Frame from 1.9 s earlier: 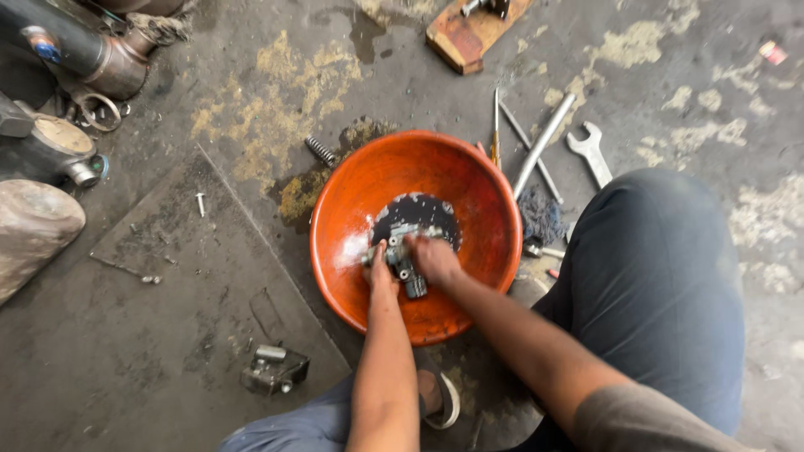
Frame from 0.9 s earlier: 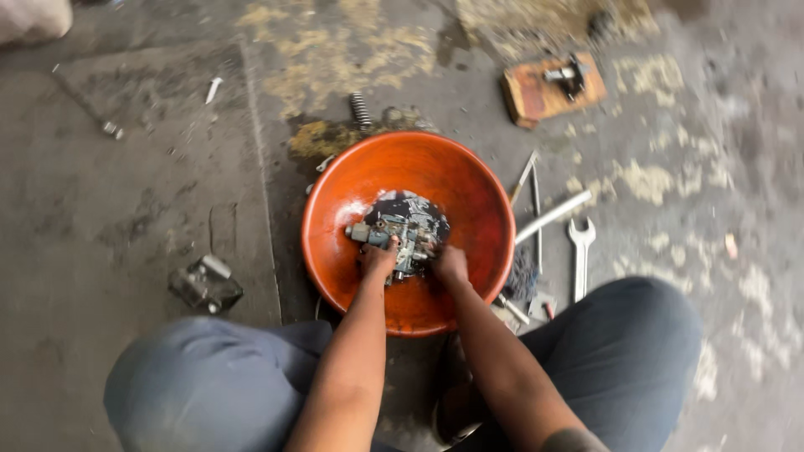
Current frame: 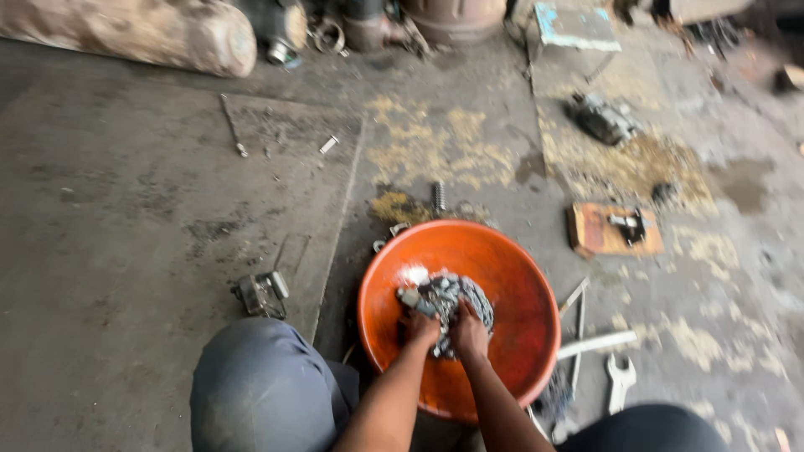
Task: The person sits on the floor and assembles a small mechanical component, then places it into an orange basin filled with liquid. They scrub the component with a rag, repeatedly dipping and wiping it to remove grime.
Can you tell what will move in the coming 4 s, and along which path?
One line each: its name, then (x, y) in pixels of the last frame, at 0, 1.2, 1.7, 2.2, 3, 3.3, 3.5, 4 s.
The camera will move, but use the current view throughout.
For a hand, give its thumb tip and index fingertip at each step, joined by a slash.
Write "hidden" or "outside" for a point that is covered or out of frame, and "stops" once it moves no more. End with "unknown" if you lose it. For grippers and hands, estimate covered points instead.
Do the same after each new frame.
grey metal valve assembly: (435, 305) (442, 323) (439, 326) (437, 318) (433, 313) (430, 314) (430, 316) (440, 317)
small dark wet rag: hidden (487, 341) (479, 357) (462, 334) (458, 288) (456, 292) (454, 291) (492, 324)
left hand: (440, 314)/(410, 310) (440, 331)/(416, 320) stops
right hand: (458, 319)/(459, 303) (486, 349)/(487, 330) (467, 362)/(476, 367) (456, 346)/(454, 342) (454, 296)/(457, 290) (456, 295)/(459, 292) (452, 294)/(456, 290) (495, 332)/(494, 327)

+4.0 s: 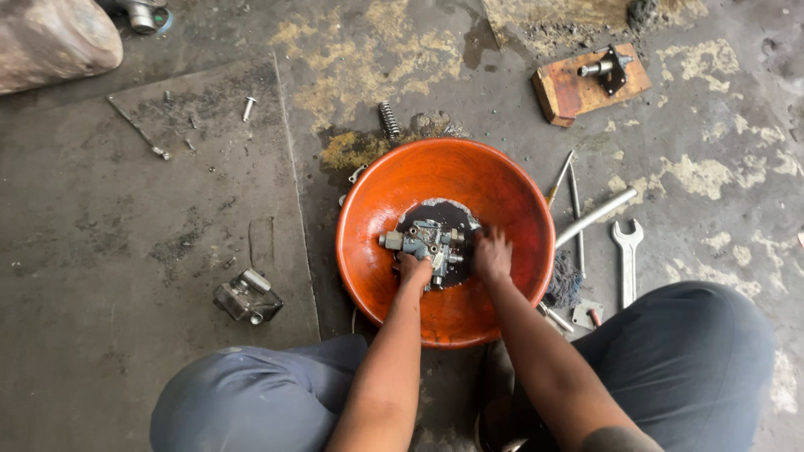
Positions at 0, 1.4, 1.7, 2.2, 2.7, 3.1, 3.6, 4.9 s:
small dark wet rag: (477, 236) (480, 223) (470, 245) (459, 237) (457, 237) (458, 242) (473, 244) (444, 222)
right hand: (482, 244)/(481, 239) (484, 239)/(480, 228) (473, 240)/(472, 235) (451, 234)/(461, 233) (456, 234)/(460, 235) (459, 260)/(454, 241) (473, 255)/(474, 236) (440, 238)/(437, 224)

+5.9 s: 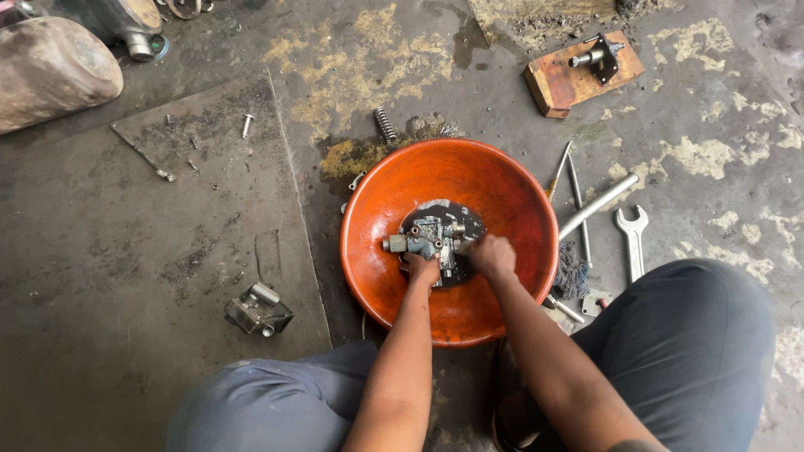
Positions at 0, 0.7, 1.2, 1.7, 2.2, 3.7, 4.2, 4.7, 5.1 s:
grey metal valve assembly: (426, 244) (425, 240) (427, 246) (427, 244) (428, 239) (431, 231) (426, 227) (424, 225) (413, 228)
small dark wet rag: (466, 247) (450, 280) (449, 277) (450, 283) (451, 277) (486, 253) (472, 255) (483, 241) (428, 222)
left hand: (436, 258)/(403, 256) (431, 251)/(402, 252) (422, 240)/(401, 257) (423, 240)/(401, 257) (435, 245)/(404, 253) (428, 216)/(441, 229) (423, 207)/(431, 220) stops
right hand: (470, 245)/(476, 246) (453, 266)/(455, 269) (449, 278)/(439, 273) (450, 291)/(447, 279) (461, 280)/(463, 276) (474, 256)/(482, 252) (457, 278)/(464, 259) (481, 220)/(475, 224) (425, 198)/(422, 211)

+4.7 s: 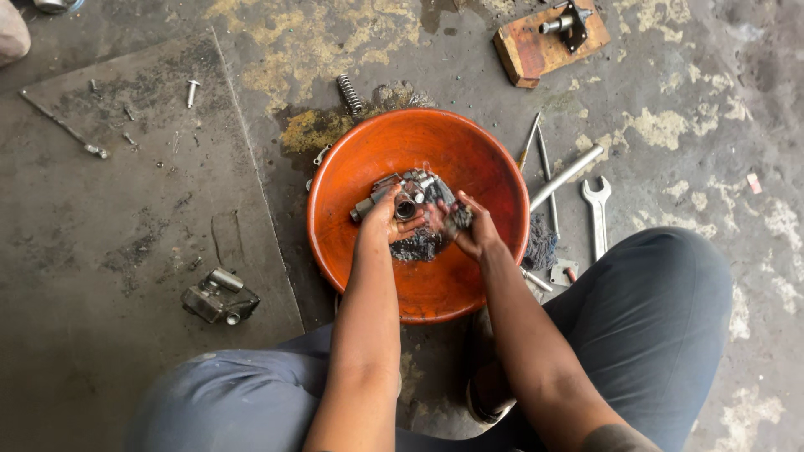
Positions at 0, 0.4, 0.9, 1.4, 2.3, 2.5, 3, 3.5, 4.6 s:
grey metal valve assembly: (398, 203) (387, 206) (397, 209) (406, 215) (403, 218) (405, 219) (392, 228) (401, 223) (407, 216)
small dark wet rag: (459, 220) (403, 200) (450, 228) (450, 226) (469, 225) (439, 214) (389, 209) (440, 242) (458, 214)
left hand: (397, 185)/(407, 197) (396, 181)/(407, 195) (406, 192)/(422, 210) (423, 221)/(425, 226) (430, 238)/(411, 252) (409, 234)/(393, 247) (365, 205)/(375, 213) (369, 203)/(365, 208) (427, 205)/(420, 197)
right hand: (457, 198)/(451, 202) (400, 175)/(397, 189) (452, 234)/(456, 216) (445, 250)/(448, 231) (470, 210)/(463, 211) (435, 196)/(429, 188) (392, 173)/(390, 202) (444, 250)/(451, 241) (447, 200)/(443, 208)

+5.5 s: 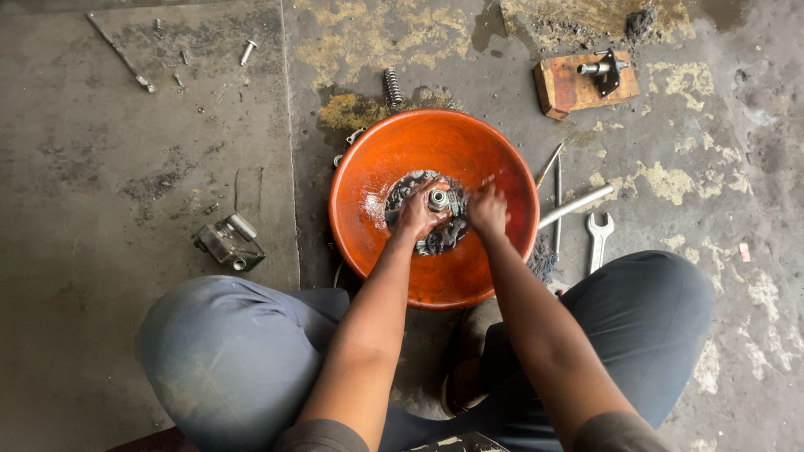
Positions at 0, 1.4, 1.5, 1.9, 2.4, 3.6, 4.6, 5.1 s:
small dark wet rag: (472, 203) (435, 196) (434, 193) (440, 202) (452, 185) (447, 240) (443, 188) (464, 224)
right hand: (473, 193)/(481, 191) (434, 206)/(430, 207) (434, 206)/(433, 201) (439, 196)/(457, 202) (459, 187)/(462, 186) (436, 254)/(437, 243) (429, 201)/(439, 185) (457, 242)/(465, 220)

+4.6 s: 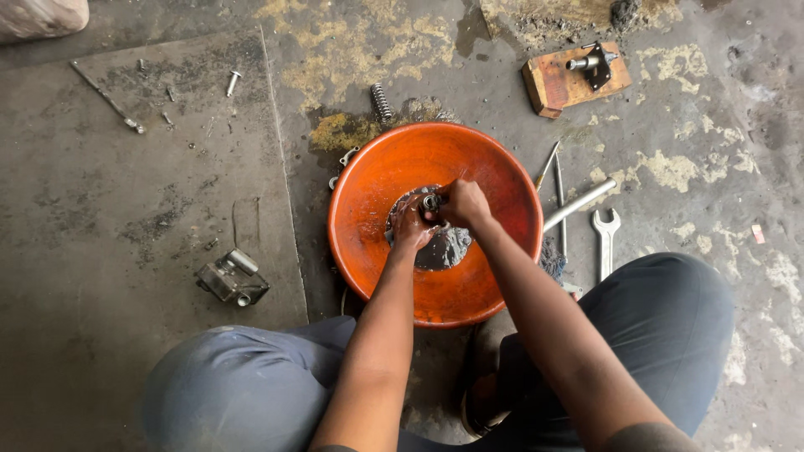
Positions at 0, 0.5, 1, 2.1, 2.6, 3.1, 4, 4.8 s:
grey metal valve assembly: (427, 207) (428, 212) (424, 217) (431, 218) (427, 218) (425, 217) (420, 212) (423, 230)
small dark wet rag: (443, 200) (470, 230) (446, 265) (470, 238) (441, 261) (456, 221) (480, 216) (455, 233)
left hand: (443, 224)/(430, 198) (449, 223)/(440, 200) (446, 228)/(438, 208) (429, 237)/(433, 214) (430, 234)/(434, 211) (423, 239)/(431, 214) (437, 214)/(430, 204) (442, 229)/(438, 224)
right hand: (430, 214)/(439, 196) (465, 250)/(471, 226) (447, 264)/(447, 262) (466, 234)/(473, 231) (445, 255)/(441, 252) (456, 215)/(457, 217) (480, 193)/(472, 194) (447, 231)/(457, 230)

